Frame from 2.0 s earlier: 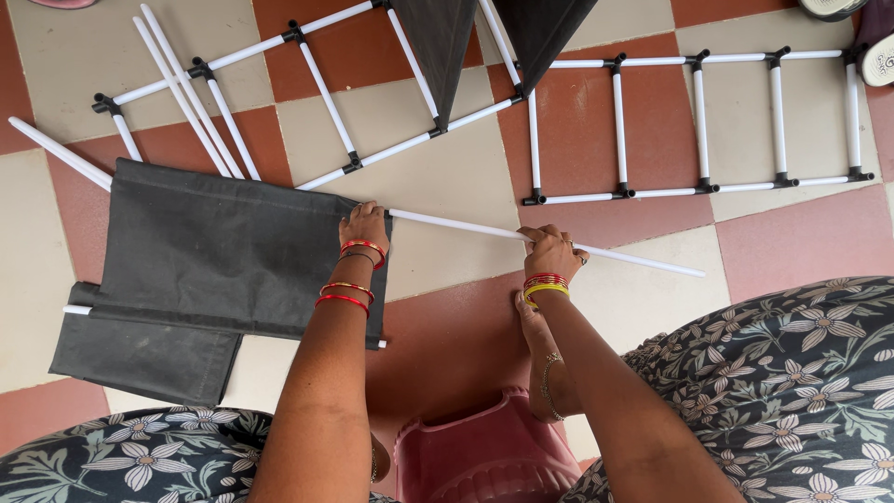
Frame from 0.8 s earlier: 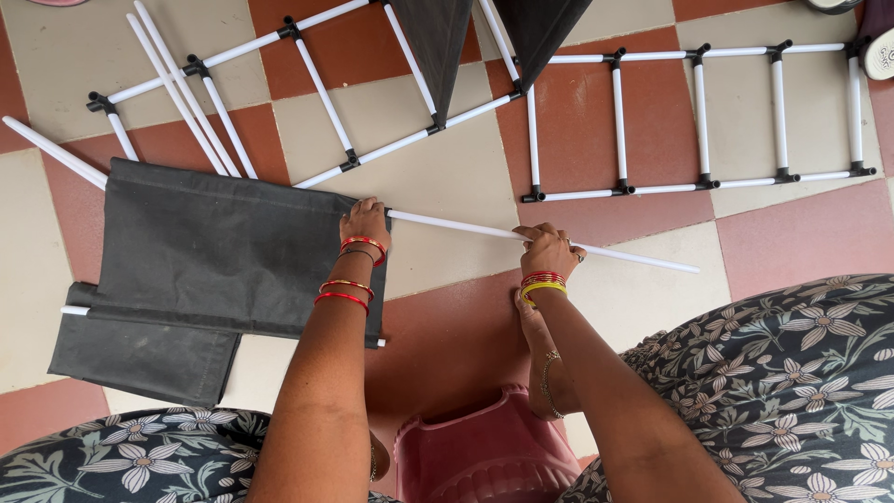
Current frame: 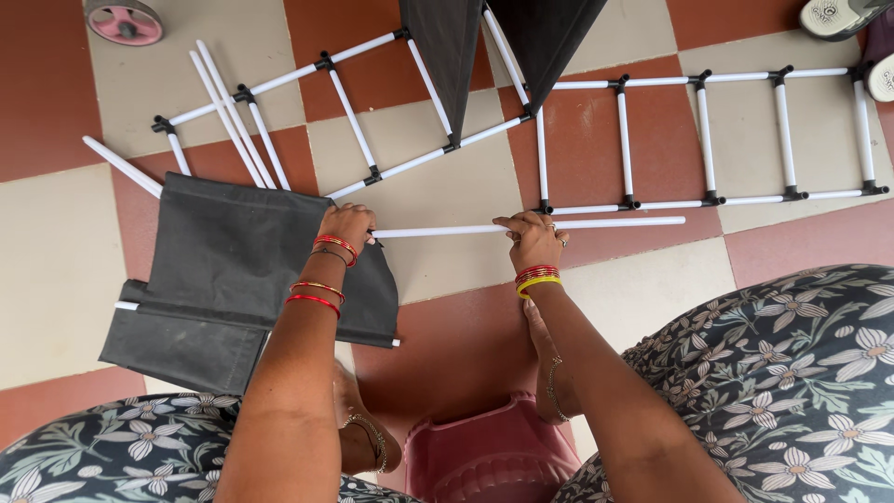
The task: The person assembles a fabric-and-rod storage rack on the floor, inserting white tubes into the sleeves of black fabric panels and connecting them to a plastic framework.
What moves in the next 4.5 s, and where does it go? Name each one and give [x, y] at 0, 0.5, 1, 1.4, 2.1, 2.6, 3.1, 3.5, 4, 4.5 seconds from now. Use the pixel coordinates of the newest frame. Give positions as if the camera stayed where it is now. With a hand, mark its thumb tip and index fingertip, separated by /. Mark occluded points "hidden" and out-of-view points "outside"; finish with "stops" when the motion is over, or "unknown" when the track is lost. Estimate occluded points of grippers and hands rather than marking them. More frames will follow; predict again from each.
long white tube: [525, 226] [529, 203] [544, 189] [526, 180] [469, 185] [440, 171] [378, 206] [347, 199] [281, 231] [218, 253]
black fabric panel with sleeves: [251, 263] [224, 278] [225, 309] [218, 325] [245, 302] [232, 273] [246, 270] [237, 285] [237, 285] [229, 278]
left hand: [371, 238]/[369, 233] [358, 234]/[351, 228] [396, 248]/[393, 220] [371, 265]/[362, 248] [388, 222]/[384, 217] [376, 203]/[370, 201] [399, 208]/[384, 202] [379, 201]/[364, 203] [363, 196]/[357, 196] [366, 201]/[353, 199]
right hand: [516, 232]/[497, 224] [517, 210]/[492, 201] [509, 208]/[483, 205] [502, 195]/[483, 194] [440, 199]/[423, 189] [512, 156]/[492, 157] [434, 193]/[426, 171] [521, 108]/[540, 90] [480, 132]/[485, 78] [456, 220]/[416, 124]

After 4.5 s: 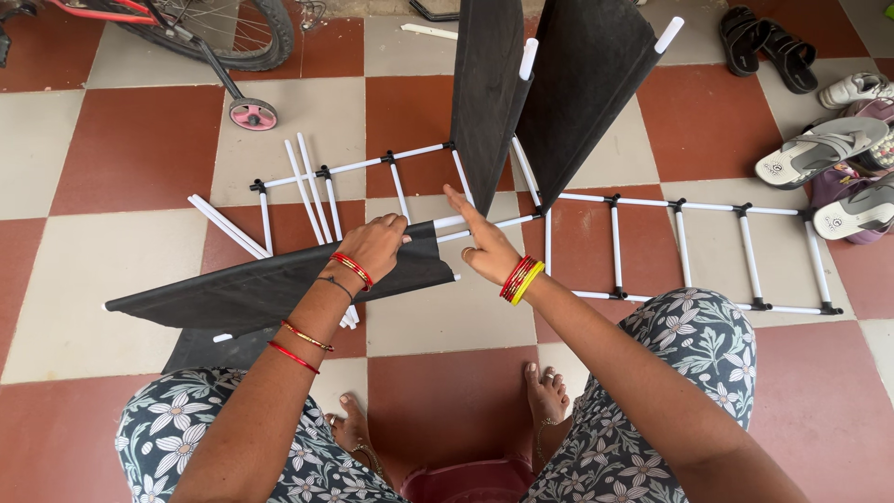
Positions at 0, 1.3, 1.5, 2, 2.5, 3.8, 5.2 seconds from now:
long white tube: [293, 260] [331, 177] [336, 154] [328, 157] [346, 190] [352, 181] [361, 135]
black fabric panel with sleeves: [293, 284] [396, 215] [413, 193] [432, 161] [432, 174] [424, 177] [429, 139]
left hand: [404, 239]/[394, 237] [369, 146]/[360, 147] [349, 134]/[344, 140] [339, 142]/[334, 134] [355, 180]/[348, 176] [357, 168]/[346, 162] [355, 113]/[347, 105]
right hand: [471, 256]/[449, 184] [493, 211]/[495, 212] [507, 182]/[503, 178] [522, 135]/[523, 134] [498, 149]/[509, 147] [482, 160]/[498, 157] [480, 140]/[504, 129]

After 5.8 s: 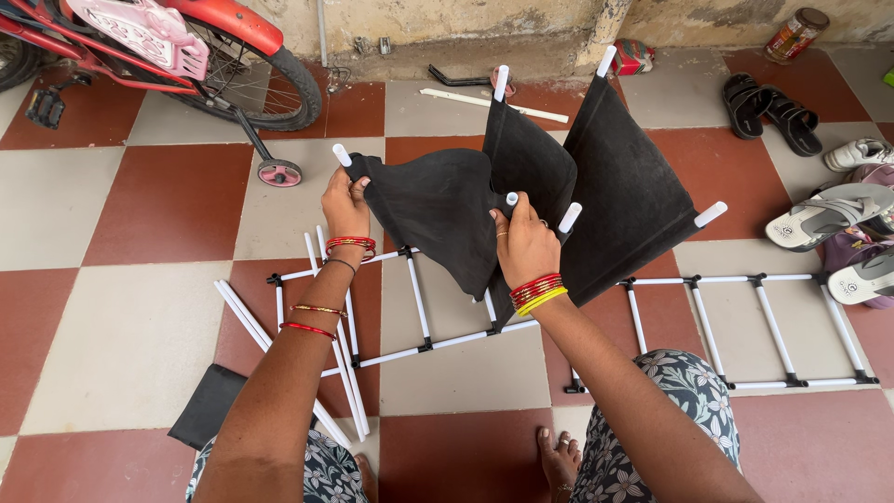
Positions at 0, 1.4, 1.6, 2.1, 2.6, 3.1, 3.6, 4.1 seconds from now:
long white tube: [369, 196] [381, 199] [375, 195] [378, 196] [388, 185] [392, 181] [388, 177] [388, 173]
left hand: [365, 174]/[355, 167] [380, 178]/[373, 178] [373, 175]/[365, 170] [369, 176]/[324, 121] [356, 106]/[360, 113] [362, 98]/[374, 93] [363, 89]/[382, 107] [361, 81]/[382, 75]
right hand: [493, 212]/[518, 200] [491, 214]/[516, 200] [490, 213]/[513, 203] [488, 220]/[510, 208] [489, 223]/[511, 211] [470, 229]/[493, 215] [477, 221]/[502, 209] [473, 219]/[498, 204]

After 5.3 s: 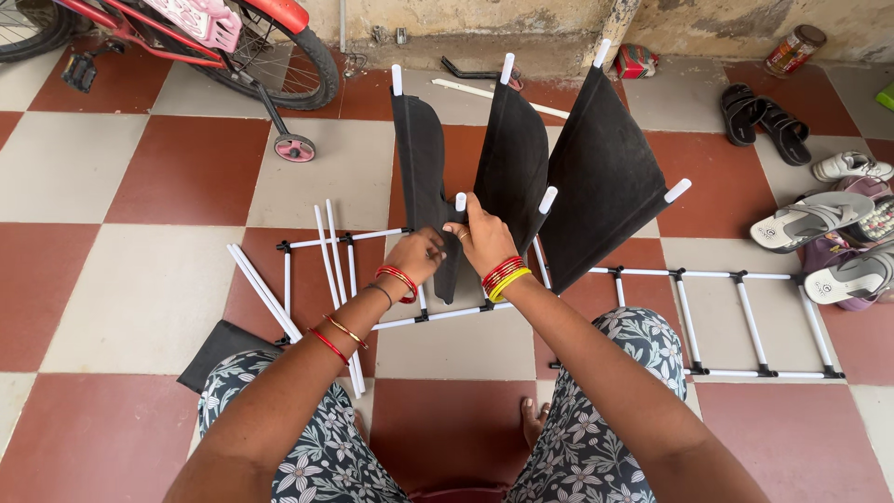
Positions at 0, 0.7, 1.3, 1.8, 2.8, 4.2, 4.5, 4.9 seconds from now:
black fabric panel with sleeves: [425, 182] [426, 182] [425, 185] [426, 185] [417, 176] [424, 128] [424, 117] [434, 161]
left hand: [440, 258]/[436, 247] [449, 263]/[441, 251] [444, 265]/[443, 257] [440, 265]/[443, 255] [445, 258]/[426, 265] [438, 228]/[419, 222] [438, 230]/[418, 227] [448, 218]/[438, 180]
right hand: [446, 224]/[465, 199] [450, 205]/[473, 189] [450, 208]/[474, 186] [451, 208]/[474, 194] [415, 226]/[440, 203] [357, 144]/[385, 165] [356, 147]/[383, 156] [430, 65]/[434, 62]

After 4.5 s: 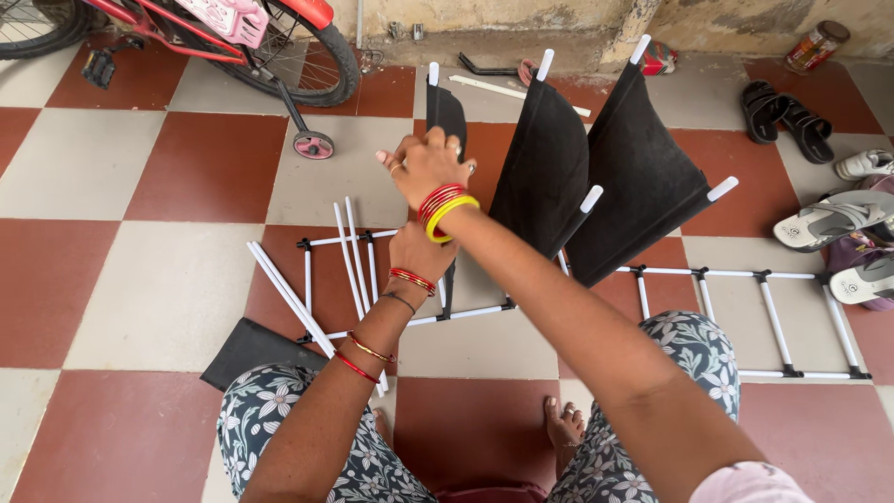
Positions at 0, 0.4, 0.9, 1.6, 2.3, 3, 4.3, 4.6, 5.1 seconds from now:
long white tube: [432, 112] [440, 148] [431, 143] [426, 139] [424, 147] stops
black fabric panel with sleeves: [446, 123] [454, 165] [446, 152] [436, 148] [442, 168] [430, 171] [439, 166] [458, 153] [468, 150]
tube rack frame with black panels: [441, 293] [441, 293] [441, 293] [441, 293] [441, 293] [452, 291] [463, 260] [473, 255] [464, 243]
left hand: [458, 237]/[437, 234] [473, 226]/[463, 188] [464, 208]/[480, 222] [459, 208]/[472, 237] [457, 208]/[444, 194] [446, 259]/[436, 269] [441, 213]/[440, 220] [474, 212]/[470, 224] [503, 240]/[482, 204]
right hand: [378, 155]/[404, 163] [449, 70]/[453, 66] [428, 66]/[435, 74] [421, 53]/[428, 62] [468, 161]/[475, 153] [526, 248]/[542, 251] [522, 172]/[530, 162] [536, 172]/[540, 155] [539, 190]/[571, 158]

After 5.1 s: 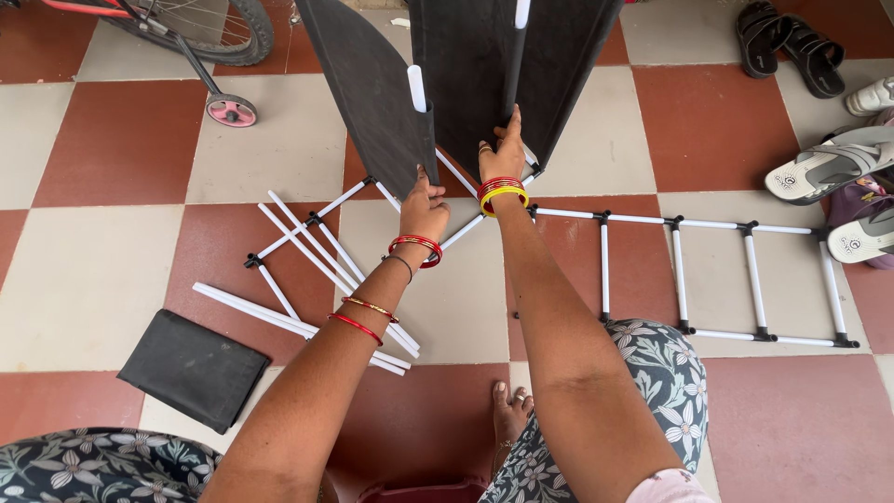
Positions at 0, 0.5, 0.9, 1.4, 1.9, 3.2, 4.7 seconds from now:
black fabric panel with sleeves: [374, 105] [397, 132] stops
folded black fabric panel: [194, 369] [194, 369] [194, 369] [194, 369] [191, 350] [190, 329] [345, 292]
left hand: [441, 206]/[418, 166] [426, 240]/[416, 215] [382, 289]/[379, 272] [320, 335]/[309, 323] [303, 341]/[285, 328] [249, 309]/[242, 304] [265, 286]/[252, 270]
right hand: [486, 147]/[519, 107] [464, 214]/[476, 201] [407, 288]/[401, 283] [359, 320]/[360, 310] [358, 319]/[355, 311] [363, 321]/[353, 315] [398, 285]/[419, 271]

